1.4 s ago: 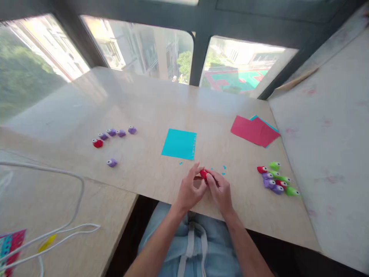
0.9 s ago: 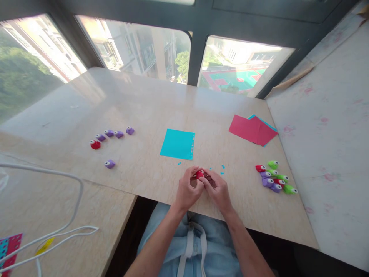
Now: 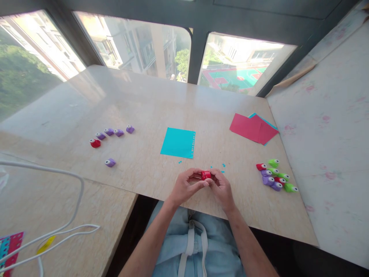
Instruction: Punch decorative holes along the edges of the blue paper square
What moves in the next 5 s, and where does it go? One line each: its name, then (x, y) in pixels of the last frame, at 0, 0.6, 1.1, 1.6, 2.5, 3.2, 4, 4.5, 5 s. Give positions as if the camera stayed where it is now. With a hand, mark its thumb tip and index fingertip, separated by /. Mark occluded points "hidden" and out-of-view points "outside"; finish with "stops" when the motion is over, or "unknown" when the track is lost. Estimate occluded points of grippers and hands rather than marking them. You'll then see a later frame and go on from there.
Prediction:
red craft punch: (206, 175) (207, 177) (207, 176) (207, 178) (208, 183) (213, 174) stops
left hand: (208, 183)/(205, 174) (209, 183)/(208, 174) (206, 180)/(208, 173) (206, 177)/(207, 175) (206, 182)/(207, 185) (205, 180)/(208, 177) (210, 179)/(214, 175) (210, 178)/(214, 176) (212, 181)/(210, 181)
right hand: (207, 179)/(204, 174) (207, 176)/(203, 178) (207, 173)/(204, 177) (207, 175)/(205, 179) (207, 183)/(204, 185) (218, 174)/(210, 172) (218, 173)/(211, 166) (217, 174)/(211, 166) (217, 175)/(211, 168)

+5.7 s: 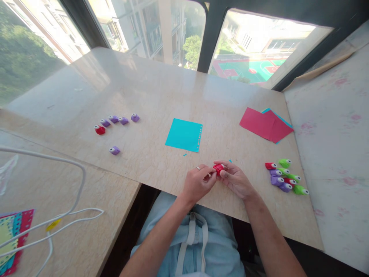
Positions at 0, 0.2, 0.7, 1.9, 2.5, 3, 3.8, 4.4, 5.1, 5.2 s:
red craft punch: (219, 168) (219, 169) (219, 169) (219, 170) (219, 172) (216, 173) (224, 172) (232, 167) (224, 172) (224, 172)
blue paper square with punched edge: (184, 135) (184, 135) (184, 135) (184, 135) (184, 135) (184, 135) (184, 135) (186, 134) (204, 150) (203, 150)
left hand: (214, 173)/(217, 175) (214, 173)/(216, 175) (212, 172)/(213, 176) (213, 173)/(215, 176) (214, 173)/(211, 163) (210, 174)/(214, 169) (195, 153)/(195, 142) (192, 147)/(194, 147) (203, 163)/(204, 164) (204, 163)/(200, 162)
right hand: (221, 171)/(215, 163) (220, 171)/(215, 163) (221, 171)/(216, 163) (221, 171)/(216, 163) (219, 176)/(217, 164) (222, 172)/(215, 167) (230, 171)/(221, 165) (237, 163)/(225, 161) (230, 167)/(217, 166) (229, 167)/(217, 166)

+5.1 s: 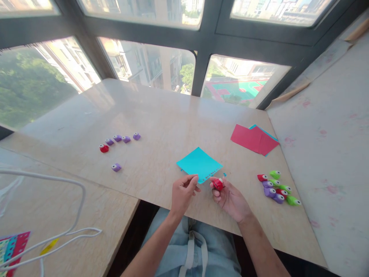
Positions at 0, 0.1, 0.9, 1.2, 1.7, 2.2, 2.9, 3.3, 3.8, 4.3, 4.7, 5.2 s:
blue paper square with punched edge: (199, 165) (198, 164) (190, 165) (193, 165) (193, 166) (192, 167) (192, 169) stops
left hand: (198, 176)/(199, 178) (199, 176)/(196, 176) (200, 178)/(186, 178) (200, 176)/(199, 181) (205, 177)/(202, 185) (202, 177)/(202, 185) (204, 179)/(204, 188) (204, 180)/(203, 188) (205, 180)/(205, 190) (205, 181)/(206, 190) (205, 181)/(205, 190) (207, 183)/(208, 192)
right hand: (222, 179)/(212, 179) (222, 180)/(212, 180) (220, 185)/(215, 181) (215, 184)/(212, 180) (218, 180)/(212, 179) (218, 181)/(213, 179) (217, 181)/(211, 179) (217, 182)/(211, 180) (216, 185)/(211, 180) stops

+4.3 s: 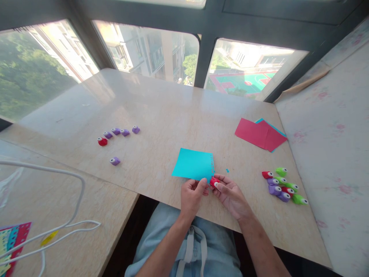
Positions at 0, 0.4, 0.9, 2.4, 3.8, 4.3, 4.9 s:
red craft punch: (214, 182) (215, 182) (215, 183) (214, 184) (243, 199) (238, 197) (235, 194)
blue paper square with punched edge: (194, 165) (194, 165) (195, 166) (194, 166) (190, 158) stops
left hand: (207, 177)/(207, 187) (206, 177)/(206, 186) (208, 179)/(209, 189) (208, 179)/(208, 189) (225, 193)/(224, 188) (230, 198)/(232, 192) (228, 194)/(229, 187)
right hand: (217, 184)/(214, 176) (218, 184)/(216, 176) (217, 182)/(214, 176) (217, 184)/(214, 177) (249, 192)/(221, 180) (242, 189)/(217, 181) (238, 186)/(216, 181)

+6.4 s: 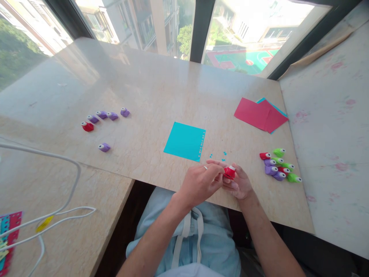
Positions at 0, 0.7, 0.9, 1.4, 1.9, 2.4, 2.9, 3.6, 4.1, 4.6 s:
red craft punch: (229, 172) (228, 173) (228, 172) (227, 174) (237, 174) (237, 177) (237, 189) (231, 183) (248, 213) hidden
left hand: (218, 174)/(220, 176) (218, 173)/(219, 176) (214, 172)/(218, 174) (201, 167)/(205, 163) (195, 167)/(198, 164) (197, 171)/(202, 169) (210, 181)/(216, 179) (205, 167)/(209, 158) (201, 167)/(205, 163) (196, 167)/(199, 163)
right hand: (230, 164)/(211, 164) (229, 164)/(212, 163) (231, 164)/(213, 163) (229, 165)/(210, 161) (237, 172)/(235, 175) (236, 182)/(239, 171) (231, 198)/(241, 184) (229, 191)/(235, 179) (240, 221)/(260, 201) unknown

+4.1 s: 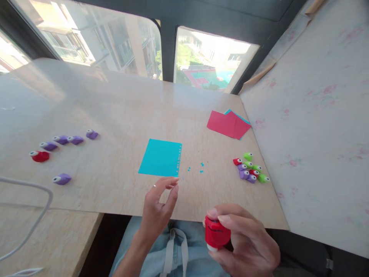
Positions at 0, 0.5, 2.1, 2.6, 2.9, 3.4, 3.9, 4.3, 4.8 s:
red craft punch: (217, 233) hidden hidden (222, 258) (213, 242) (202, 229) (200, 225) (198, 223) (194, 222)
left hand: (176, 186)/(180, 181) (172, 186)/(176, 181) (183, 197)/(188, 196) outside/(226, 237) (221, 266)/(219, 224) (208, 246)/(210, 219) (205, 241)/(207, 220) (204, 237)/(205, 218) (197, 231)/(201, 215)

